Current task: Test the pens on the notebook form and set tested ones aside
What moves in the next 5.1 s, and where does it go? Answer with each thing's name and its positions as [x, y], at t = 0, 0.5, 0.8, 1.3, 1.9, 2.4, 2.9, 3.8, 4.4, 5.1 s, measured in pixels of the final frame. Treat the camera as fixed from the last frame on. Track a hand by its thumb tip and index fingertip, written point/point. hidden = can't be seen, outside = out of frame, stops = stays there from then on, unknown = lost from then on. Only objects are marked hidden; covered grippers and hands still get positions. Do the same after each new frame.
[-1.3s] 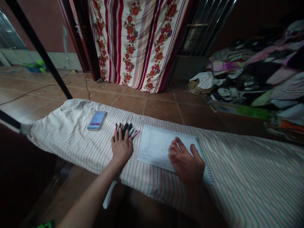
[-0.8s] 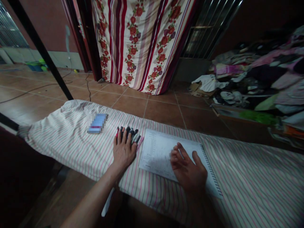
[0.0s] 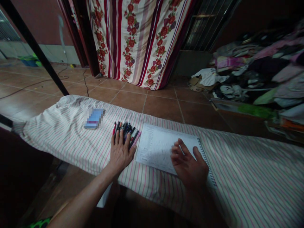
left hand: [134, 146]/[129, 134] [128, 141]/[125, 131] [132, 142]/[130, 131] [127, 137]/[128, 127] [132, 139]/[131, 129] [132, 142]/[130, 132] [130, 142]/[129, 131] [127, 136]/[123, 134] [127, 135]/[125, 134] [127, 134]/[125, 135]
right hand: [192, 148]/[181, 141] [192, 148]/[181, 141] [192, 148]/[181, 141] [192, 148]/[181, 141] [161, 153]/[158, 152] [161, 153]/[157, 152] [161, 154]/[158, 153] [161, 154]/[158, 153] [166, 153]/[154, 155] [163, 152]/[161, 143]

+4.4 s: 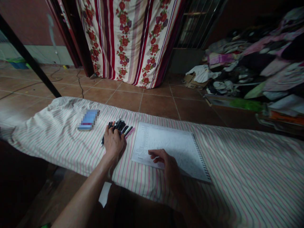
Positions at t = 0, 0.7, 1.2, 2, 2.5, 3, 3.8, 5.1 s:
black pen with clear barrel: hidden hidden hidden [134, 136] [133, 134] [131, 135] [133, 143] [151, 149]
left hand: [122, 134]/[120, 134] [122, 133]/[120, 135] [122, 132]/[122, 132] [132, 139]/[131, 141] [131, 137]/[130, 139] [129, 138]/[129, 138] [135, 139]/[134, 140] [151, 152]/[150, 147]
right hand: [161, 151]/[149, 153] [157, 150]/[156, 141] [157, 151]/[155, 142] [159, 153]/[153, 149] [157, 152]/[151, 150] [163, 154]/[156, 151] [162, 163]/[156, 159] [170, 153]/[167, 153]

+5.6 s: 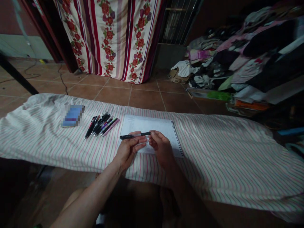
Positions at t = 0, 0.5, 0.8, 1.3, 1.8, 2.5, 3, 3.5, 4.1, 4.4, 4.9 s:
black pen with clear barrel: [135, 135] [135, 132] [136, 132] [149, 127] [147, 128] [147, 128] [148, 128] [147, 129] [149, 129] [149, 129] [147, 129]
left hand: [140, 140]/[140, 133] [142, 132]/[140, 130] [143, 132]/[141, 130] [111, 124]/[110, 117] [113, 128]/[111, 120] [114, 127]/[114, 119] [110, 124]/[107, 118] [110, 125]/[106, 119] [110, 127]/[106, 118] [113, 127]/[110, 118] [152, 135]/[148, 130]
right hand: [152, 132]/[150, 133] [151, 131]/[149, 130] [151, 130]/[149, 129] [160, 126]/[159, 129] [157, 128]/[157, 130] [157, 129]/[157, 130] [158, 128]/[157, 130] [157, 129]/[157, 130] [160, 131]/[159, 131] [162, 128]/[161, 129] [164, 129]/[162, 128]

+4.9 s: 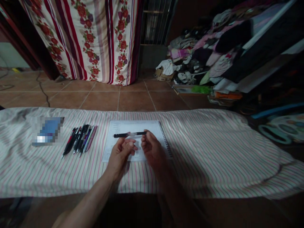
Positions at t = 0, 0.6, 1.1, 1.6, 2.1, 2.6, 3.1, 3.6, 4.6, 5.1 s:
black pen with clear barrel: [130, 134] [121, 136] [122, 139] [123, 138] [123, 138] [122, 138] [125, 138] stops
left hand: [134, 142]/[131, 136] [128, 135]/[125, 132] [130, 139]/[128, 135] [132, 138]/[129, 136] [131, 138]/[128, 137] [130, 137]/[128, 134] [132, 137]/[130, 135] stops
right hand: [147, 132]/[146, 131] [142, 133]/[138, 133] [140, 133]/[138, 136] [140, 133]/[140, 136] [140, 134]/[139, 136] [141, 134]/[139, 132] [141, 133]/[139, 136] [142, 134]/[140, 134] [143, 133]/[140, 138] [142, 134]/[140, 136]

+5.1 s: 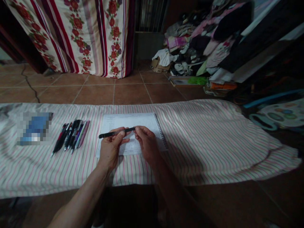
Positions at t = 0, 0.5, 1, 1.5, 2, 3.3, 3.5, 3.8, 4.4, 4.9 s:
left hand: [126, 132]/[124, 129] [123, 132]/[121, 128] [125, 134]/[124, 129] [124, 132]/[122, 129] [122, 132]/[121, 129] [119, 130]/[117, 128] [121, 131]/[119, 128] [124, 133]/[121, 129] [120, 130]/[118, 129] [120, 130]/[118, 129]

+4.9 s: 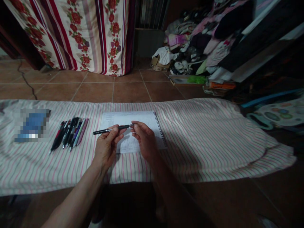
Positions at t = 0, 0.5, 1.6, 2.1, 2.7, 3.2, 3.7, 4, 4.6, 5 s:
black pen with clear barrel: [112, 129] [114, 131] [116, 131] [116, 131] [117, 130] [118, 131] [118, 131] [117, 132] [116, 134] [112, 133]
small dark pen tip cone: [132, 126] [134, 126] [138, 129] [145, 126] stops
left hand: [119, 128]/[117, 127] [119, 130]/[118, 128] [120, 131]/[120, 129] [120, 131]/[120, 130] [121, 131]/[121, 129] [122, 131]/[122, 130] [121, 131]/[121, 129] [122, 131]/[121, 129] [123, 135]/[122, 130] [114, 137]/[115, 130]
right hand: [135, 125]/[132, 123] [138, 125]/[136, 123] [139, 128]/[137, 126] [146, 127]/[145, 125] [146, 129]/[145, 126] [146, 130]/[145, 125] [143, 128]/[142, 125] [132, 133]/[129, 135] [132, 130]/[127, 134] [128, 127]/[128, 131]

